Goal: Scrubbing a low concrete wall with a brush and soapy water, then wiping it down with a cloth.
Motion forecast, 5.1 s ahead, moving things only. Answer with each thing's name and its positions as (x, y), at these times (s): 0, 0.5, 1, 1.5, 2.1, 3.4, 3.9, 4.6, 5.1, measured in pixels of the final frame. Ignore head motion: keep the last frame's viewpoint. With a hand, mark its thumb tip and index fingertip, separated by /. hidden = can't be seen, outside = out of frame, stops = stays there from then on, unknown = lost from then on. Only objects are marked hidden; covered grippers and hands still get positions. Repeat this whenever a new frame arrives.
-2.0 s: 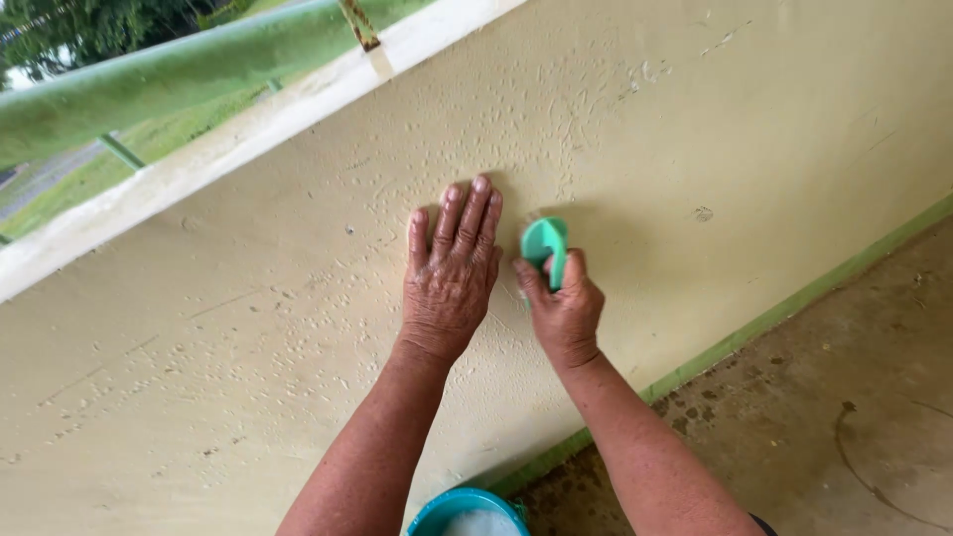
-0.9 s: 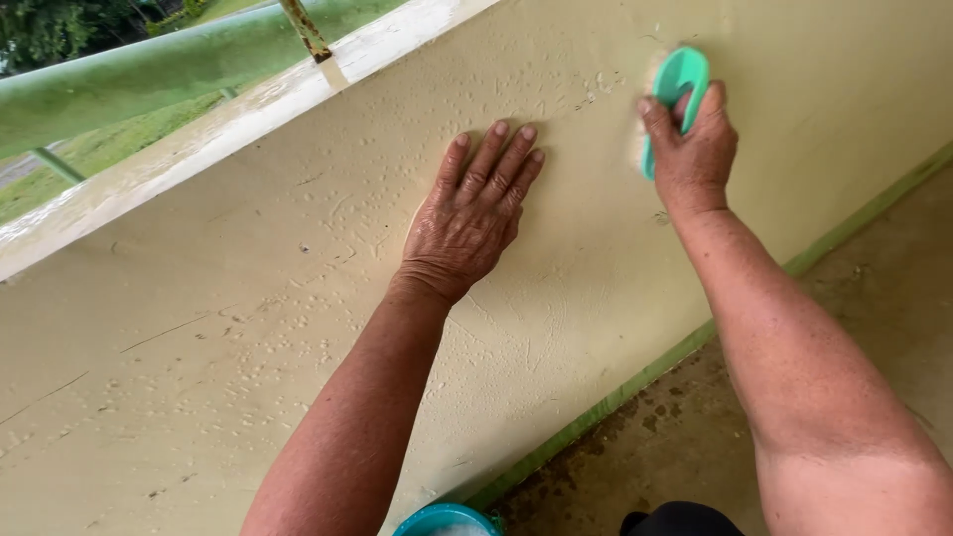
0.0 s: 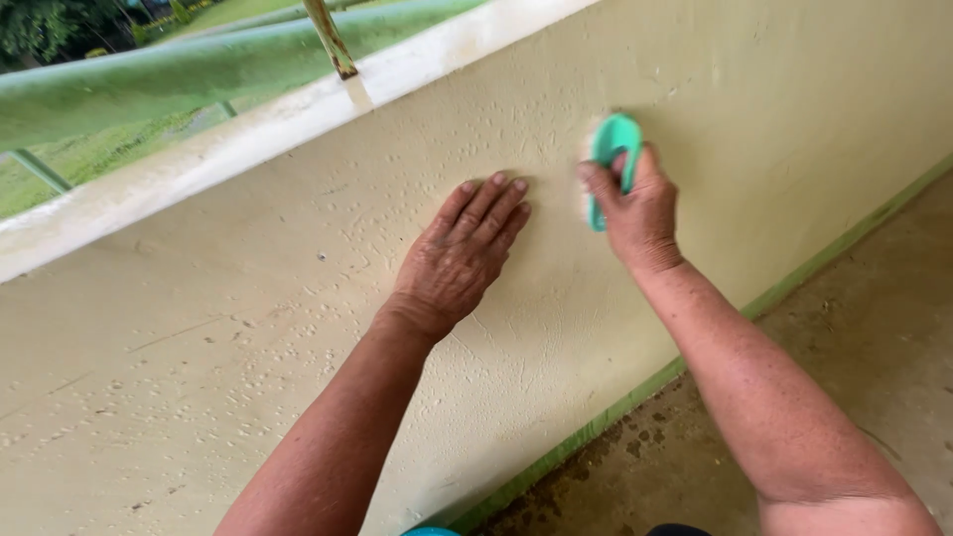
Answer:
green scrub brush: (610, 161) (517, 98) (376, 125) (326, 199) (330, 280) (289, 367) (314, 378) (420, 377) (446, 421)
left hand: (501, 255)/(526, 203) (420, 279)/(428, 226) (394, 307)/(390, 247) (395, 314)/(379, 255) (378, 384)/(366, 340) (330, 396)/(218, 361) (247, 420)/(141, 422) (352, 461)/(361, 418) (365, 458)/(364, 424)
right hand: (597, 156)/(626, 166) (471, 117)/(511, 108) (351, 182)/(383, 141) (332, 248)/(353, 211) (324, 321)/(356, 295) (284, 412)/(290, 367) (300, 408)/(312, 385) (394, 403)/(412, 405) (435, 437)/(440, 423)

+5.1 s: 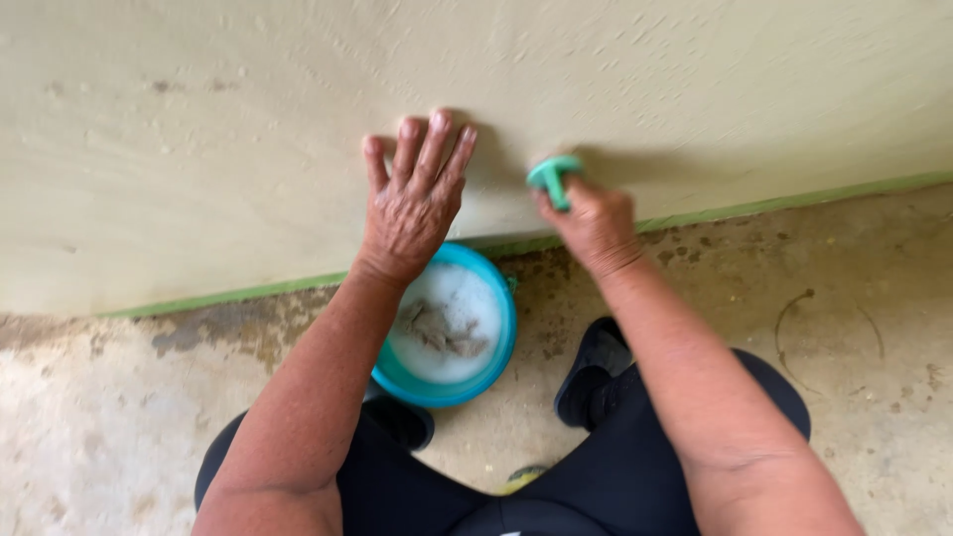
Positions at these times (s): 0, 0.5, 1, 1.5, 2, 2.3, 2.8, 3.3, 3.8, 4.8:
green scrub brush: (554, 177) (586, 156) (642, 137) (747, 130) (910, 87) (949, 86) outside outside outside outside
left hand: (445, 172)/(468, 132) (517, 202)/(546, 143) (540, 203)/(581, 152) (551, 199)/(587, 154) (543, 188)/(573, 146) (618, 183)/(661, 124) (843, 108)/outside outside outside outside
right hand: (533, 188)/(546, 176) (572, 166)/(585, 154) (613, 157)/(641, 145) (722, 123)/(736, 127) (920, 57)/(913, 81) (924, 58)/(942, 91) outside outside outside outside

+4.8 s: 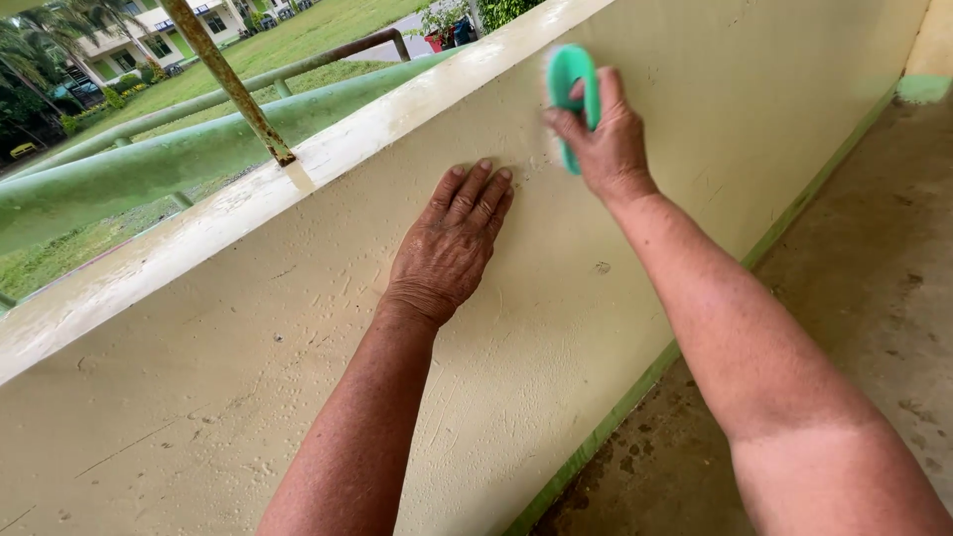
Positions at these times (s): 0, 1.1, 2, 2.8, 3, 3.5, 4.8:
green scrub brush: (570, 101) (559, 109) (464, 156) (330, 283) (308, 303) (313, 280) (146, 323)
left hand: (491, 240)/(511, 186) (471, 276)/(490, 227) (443, 323)/(461, 279) (258, 423)/(266, 375) (264, 422)/(268, 376) (262, 426)/(258, 379) (209, 487)/(215, 436)
right hand: (546, 114)/(575, 103) (526, 137)/(551, 124) (437, 206)/(461, 186) (337, 310)/(358, 284) (301, 327)/(327, 309) (294, 332)/(324, 310) (140, 372)/(164, 330)

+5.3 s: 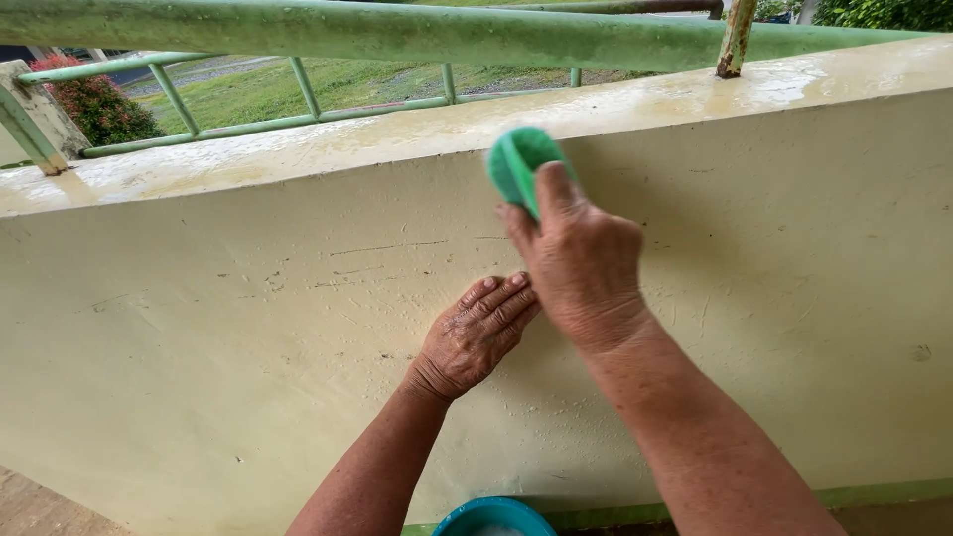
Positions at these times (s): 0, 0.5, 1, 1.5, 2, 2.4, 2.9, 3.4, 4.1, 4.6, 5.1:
green scrub brush: (529, 171) (730, 227) (790, 320) (685, 333) (712, 371) (745, 393) (765, 441) (772, 427) (739, 419) (653, 433) (537, 458)
left hand: (516, 323)/(540, 295) (502, 328)/(527, 298) (502, 320)/(526, 299) (619, 340)/(658, 311) (653, 372)/(698, 349) (674, 389)/(721, 369) (688, 402)/(747, 390) (690, 404)/(749, 391) (552, 419)/(593, 390) (524, 444)/(541, 409) (506, 463)/(514, 425)
right hand: (500, 202)/(539, 184) (690, 229)/(722, 249) (748, 309)/(767, 322) (670, 337)/(693, 342) (698, 371)/(715, 377) (728, 385)/(738, 392) (765, 416)/(768, 429) (768, 410)/(779, 415) (725, 403)/(743, 407) (631, 429)/(640, 433) (526, 473)/(538, 464)

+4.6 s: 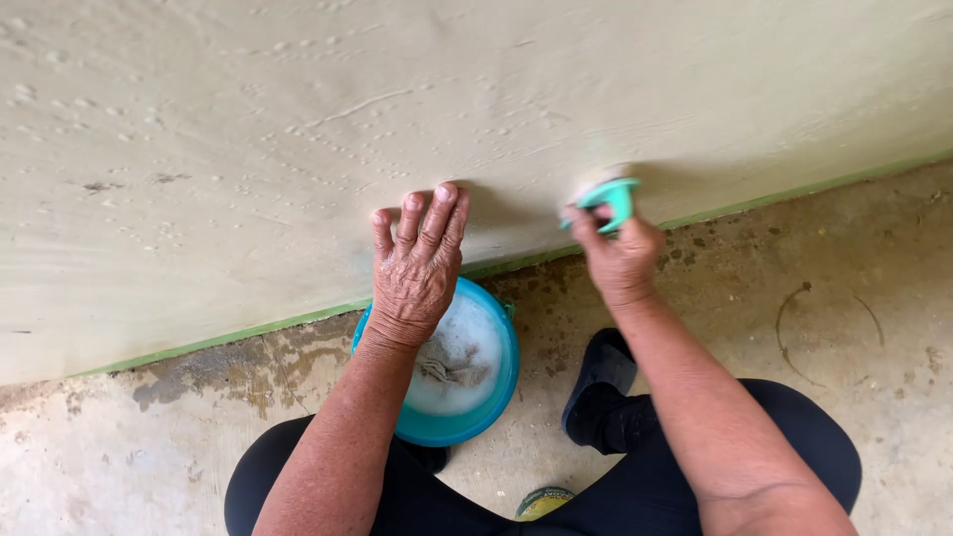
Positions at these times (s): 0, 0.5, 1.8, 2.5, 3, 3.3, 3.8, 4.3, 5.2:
green scrub brush: (602, 201) (464, 252) (535, 244) (499, 257) (492, 256) (540, 246) (541, 229) (590, 197) (723, 107)
left hand: (446, 239)/(461, 196) (428, 262)/(429, 221) (426, 256)/(429, 208) (427, 260)/(426, 213) (427, 260)/(426, 217) (428, 259)/(425, 215) (473, 272)/(494, 221) (495, 259)/(524, 212) (474, 214)/(469, 161)
right hand: (575, 200)/(585, 203) (454, 269)/(466, 259) (519, 263)/(524, 256) (487, 274)/(495, 268) (479, 280)/(488, 274) (524, 257)/(536, 267) (517, 239)/(527, 238) (562, 214)/(568, 213) (692, 99)/(688, 122)

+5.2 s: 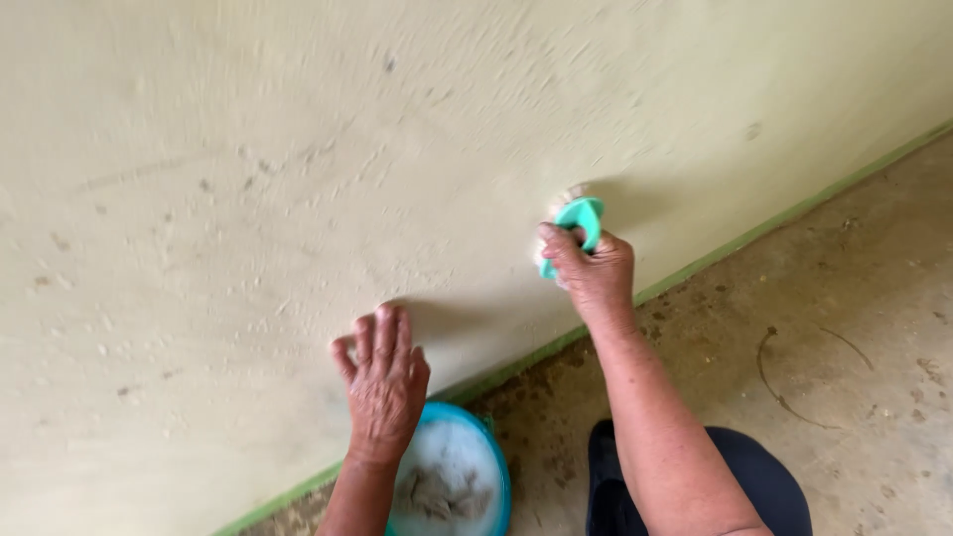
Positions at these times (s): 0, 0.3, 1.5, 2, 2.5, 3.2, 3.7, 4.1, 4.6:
green scrub brush: (570, 232) (522, 231) (696, 138) hidden hidden (530, 73) (297, 140) (92, 231) (61, 160)
left hand: (414, 353)/(398, 311) (459, 309)/(451, 261) (624, 160)/(674, 103) unknown
right hand: (546, 232)/(552, 246) (509, 237)/(516, 227) (696, 119)/(712, 130) unknown

